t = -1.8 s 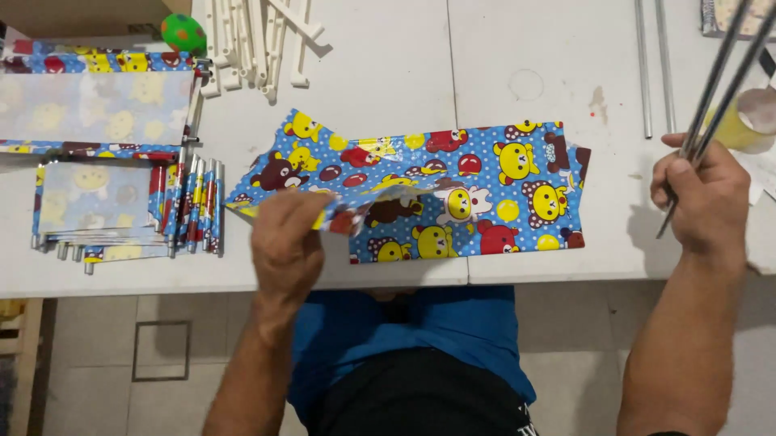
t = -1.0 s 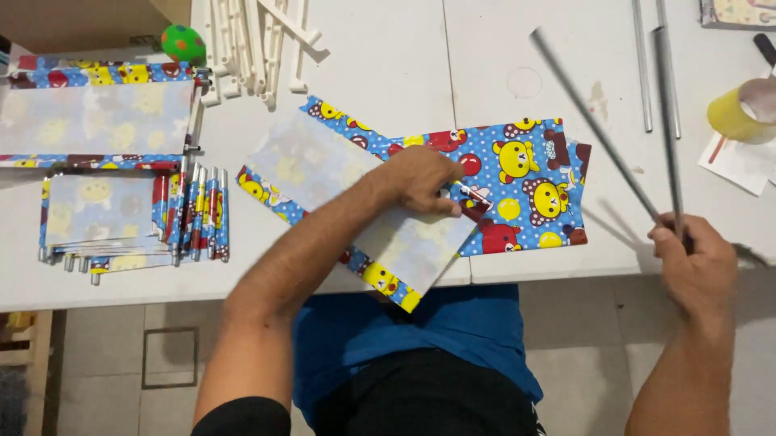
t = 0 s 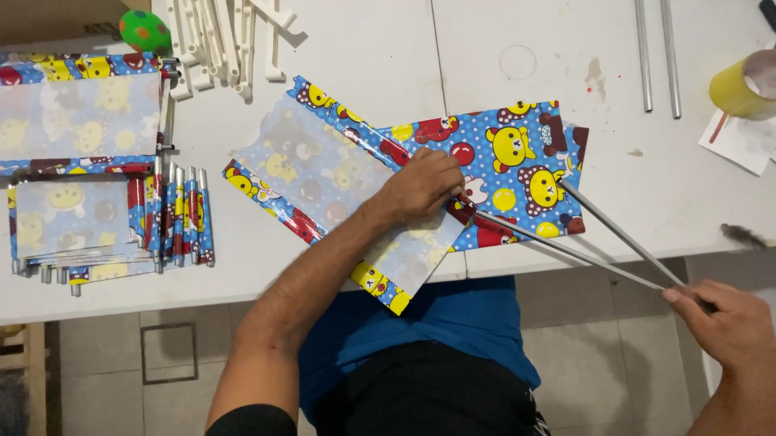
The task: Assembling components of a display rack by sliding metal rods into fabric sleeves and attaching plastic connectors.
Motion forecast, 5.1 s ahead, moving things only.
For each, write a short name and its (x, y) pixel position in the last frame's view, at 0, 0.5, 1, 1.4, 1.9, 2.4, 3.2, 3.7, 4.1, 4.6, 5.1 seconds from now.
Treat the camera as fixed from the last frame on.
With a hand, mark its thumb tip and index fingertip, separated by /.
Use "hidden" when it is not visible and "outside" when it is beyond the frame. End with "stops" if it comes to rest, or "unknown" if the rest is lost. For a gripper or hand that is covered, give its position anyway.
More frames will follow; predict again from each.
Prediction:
blue cartoon-print fabric sleeve: (349, 194) (347, 197) (361, 208) (352, 206) (367, 200) (347, 198) (342, 196) (338, 196) (339, 197) (339, 197) (354, 209)
long metal rod: (584, 258) (575, 246) (537, 215) (496, 189) (379, 165) (343, 154) (350, 166) stops
long metal rod: (643, 252) (632, 240) (589, 190) (548, 160) (488, 111) (517, 132) (559, 314) (559, 312) (557, 311) (557, 312) (472, 309)
left hand: (459, 186)/(459, 194) (464, 197)/(462, 198) (490, 201)/(480, 195) (481, 185)/(473, 179) (504, 192)/(500, 186) (471, 175)/(474, 160) (417, 300)/(424, 276) (416, 299)/(423, 275) (415, 299)/(423, 276) (415, 296)/(422, 276) (441, 296)/(442, 294)
right hand: (668, 292)/(677, 306) (664, 286)/(678, 301) (625, 246)/(643, 257) (608, 214)/(609, 213) (519, 201)/(524, 181) (571, 214)/(562, 208) (594, 325)/(589, 318) (592, 325)/(586, 316) (588, 323)/(581, 314) (582, 323)/(576, 316) (516, 333)/(506, 335)

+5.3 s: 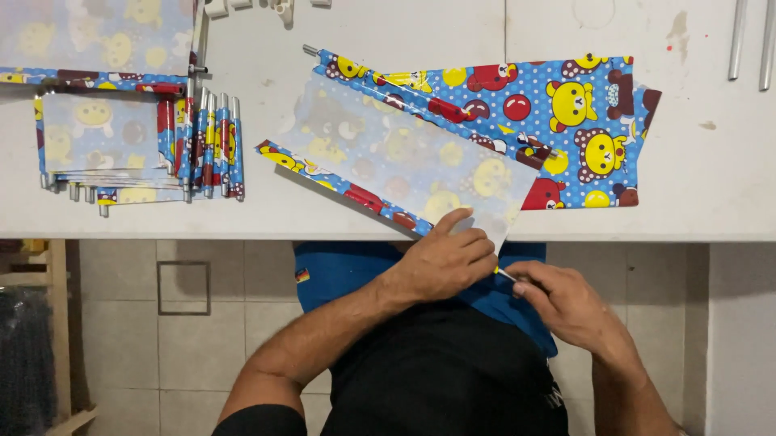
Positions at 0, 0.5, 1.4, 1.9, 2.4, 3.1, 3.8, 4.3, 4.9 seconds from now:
blue cartoon-print fabric sleeve: (406, 157) (395, 159) (372, 156) (222, 54) outside (106, 14) stops
blue cartoon-print fabric sleeve: (540, 124) (540, 124) (540, 124) (540, 124) (540, 124) (540, 124) (484, 213) (396, 156) (383, 147)
long metal rod: (430, 102) (430, 102) (407, 90) outside hidden hidden hidden hidden hidden
long metal rod: (424, 230) (439, 214) (367, 202) (236, 131) (41, 74) hidden hidden hidden hidden
long metal rod: (737, 39) (737, 39) (737, 39) (737, 39) (737, 39) (737, 39) outside outside (644, 111)
long metal rod: (769, 46) (769, 46) (769, 46) (769, 46) (769, 46) (769, 46) outside outside (726, 95)
left hand: (497, 268)/(492, 257) (494, 240)/(489, 241) (417, 224)/(420, 225) (299, 159)/(297, 157) (92, 94)/(102, 75) (441, 246)/(452, 193) (360, 208)/(360, 193) (347, 83)/(359, 75) (499, 114)/(506, 94)
right hand: (516, 283)/(499, 264) (588, 260)/(575, 257) (525, 133)/(535, 117) (440, 42)/(442, 21) outside (702, 61)/(721, 43) (744, 61)/(742, 66) (755, 114)/(742, 116) (711, 205)/(697, 210)

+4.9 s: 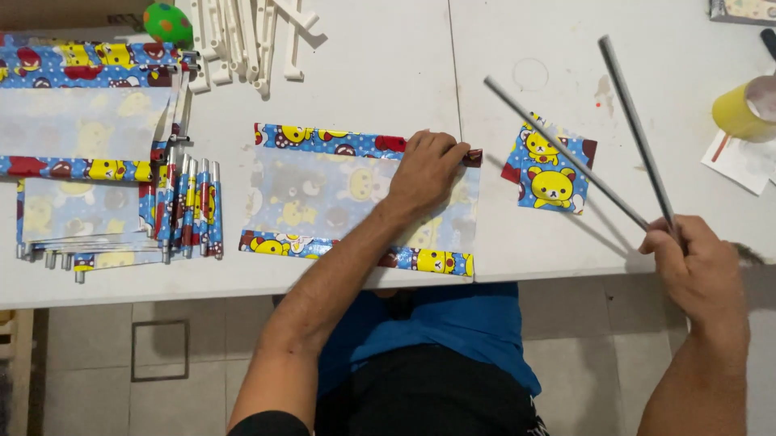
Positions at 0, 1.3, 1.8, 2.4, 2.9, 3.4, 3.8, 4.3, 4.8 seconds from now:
blue cartoon-print fabric sleeve: (360, 200) (352, 198) (381, 218) (376, 219) (382, 216) (368, 190) stops
long metal rod: (580, 166) (582, 229) (534, 214) (494, 198) (410, 169) (379, 139) stops
long metal rod: (643, 151) (629, 214) (574, 189) (549, 168) (496, 142) (578, 298) (580, 314) stops
left hand: (462, 168)/(466, 150) (464, 182)/(462, 183) (514, 213)/(512, 203) (504, 205)/(509, 195) (512, 201)/(521, 188) (437, 297)/(447, 266) (443, 291)/(447, 265) stops
right hand: (658, 241)/(648, 245) (672, 262)/(676, 257) (634, 246)/(637, 240) (606, 226)/(604, 223) (543, 209)/(552, 194) (613, 313)/(607, 308) (600, 326)/(599, 320) (606, 324)/(602, 315) (594, 323)/(591, 317)

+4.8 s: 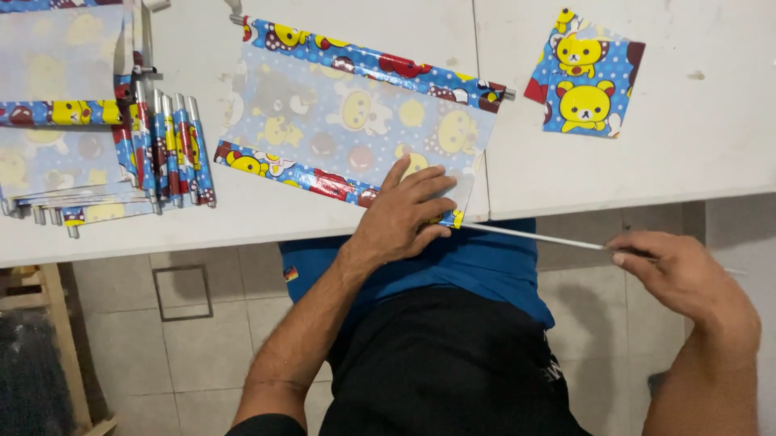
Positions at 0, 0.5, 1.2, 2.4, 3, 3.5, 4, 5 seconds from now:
blue cartoon-print fabric sleeve: (358, 121) (339, 140) (363, 148) (331, 130) (360, 98) (360, 98) (360, 98) (416, 145)
long metal rod: (371, 57) (371, 57) (371, 57) (371, 57) (371, 57) (371, 57) (371, 57) (436, 216)
long metal rod: (600, 247) (447, 224) (431, 201) (366, 190) (373, 171) (373, 171) (373, 171) (394, 85)
white plastic connector bar: outside outside outside outside outside outside (562, 70) (689, 80)
small cartoon-print fabric pieces: (587, 76) (587, 76) (587, 76) (587, 76) (587, 76) (587, 76) (587, 76) (716, 67)
left hand: (452, 232)/(455, 205) (466, 225)/(465, 226) (454, 201)/(449, 200) (426, 180)/(428, 176) outside (330, 54)/(334, 37) (459, 204)/(468, 166) (417, 92)/(419, 61)
right hand: (616, 257)/(613, 251) (513, 250)/(503, 242) (629, 182)/(614, 194) (554, 127)/(545, 130) (532, 136)/(531, 140) (535, 131)/(532, 136) (563, 68)/(556, 40) (653, 117)/(679, 97)

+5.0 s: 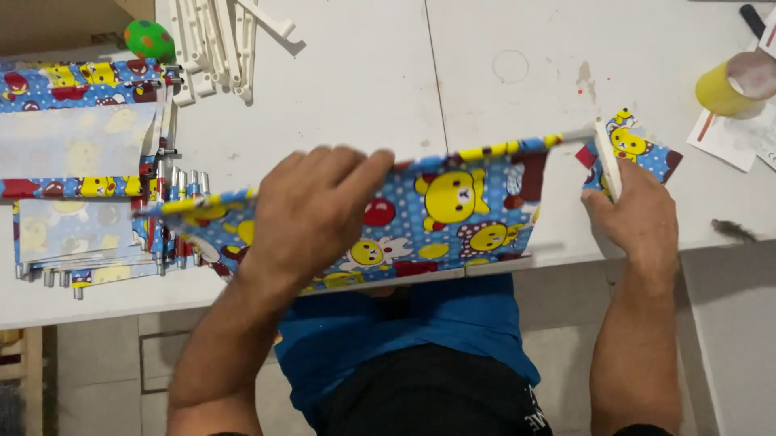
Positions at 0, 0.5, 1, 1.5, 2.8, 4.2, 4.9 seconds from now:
blue cartoon-print fabric sleeve: (388, 218) (354, 189) (345, 189) (344, 188) (344, 178) stops
long metal rod: (406, 276) (361, 246) (350, 237) (350, 237) (350, 237) (359, 233) (359, 231)
long metal rod: (370, 172) (346, 130) (338, 127) (334, 126) (334, 115) (306, 121) (306, 121)
white plastic connector bar: (607, 163) (575, 134) (485, 114) (484, 134) (462, 138) (456, 134) (460, 130)
small cartoon-print fabric pieces: (633, 151) (645, 163) (627, 162) stops
left hand: (385, 179)/(385, 158) (387, 134)/(377, 106) (427, 104)/(419, 104) (424, 98)/(417, 108) (423, 94)/(424, 102) (261, 266)/(259, 260) (479, 193)/(478, 193)
right hand: (588, 191)/(608, 175) (569, 114)/(559, 120) (482, 88)/(471, 57) (469, 102)/(456, 73) (468, 104)/(468, 58) (487, 209)/(500, 173) (493, 208)/(502, 182)

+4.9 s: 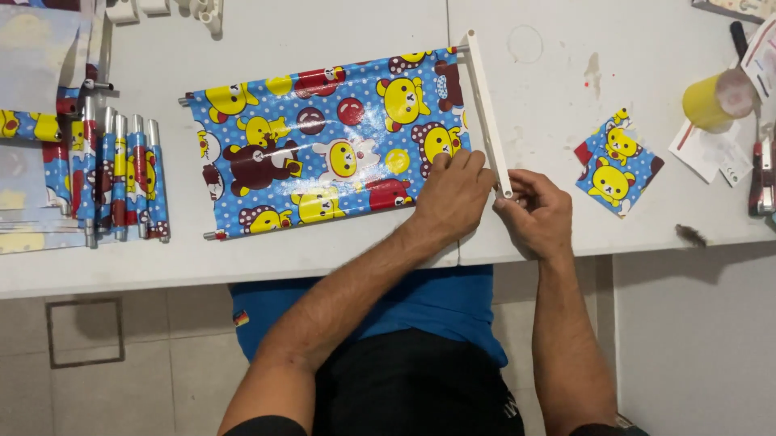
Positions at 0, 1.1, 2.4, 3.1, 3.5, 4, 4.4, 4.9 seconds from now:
blue cartoon-print fabric sleeve: (337, 143) (327, 147) (328, 137) (355, 113) (441, 68) (454, 56) (439, 116) (394, 156)
long metal rod: (352, 212) (347, 212) (331, 208) (308, 185) (266, 90) (289, 76) (419, 13) (396, 83)
long metal rod: (325, 74) (325, 74) (325, 74) (373, 24) (593, 77) (590, 76) (471, 191) (405, 217)
white plastic connector bar: (489, 114) (482, 120) (478, 124) (514, 154) (416, 192) (400, 181) (285, 212) (241, 191)
left hand: (486, 183)/(484, 182) (486, 188)/(476, 199) (459, 190)/(447, 198) (398, 206)/(387, 182) (347, 134)/(348, 113) (328, 165)/(336, 156) (282, 88)/(296, 70) (271, 98)/(263, 66)
right hand: (496, 200)/(509, 173) (500, 197)/(507, 189) (479, 205)/(498, 193) (469, 223)/(479, 193) (508, 182)/(556, 142) (470, 154)/(468, 142) (418, 237)/(418, 209) (501, 220)/(502, 221)

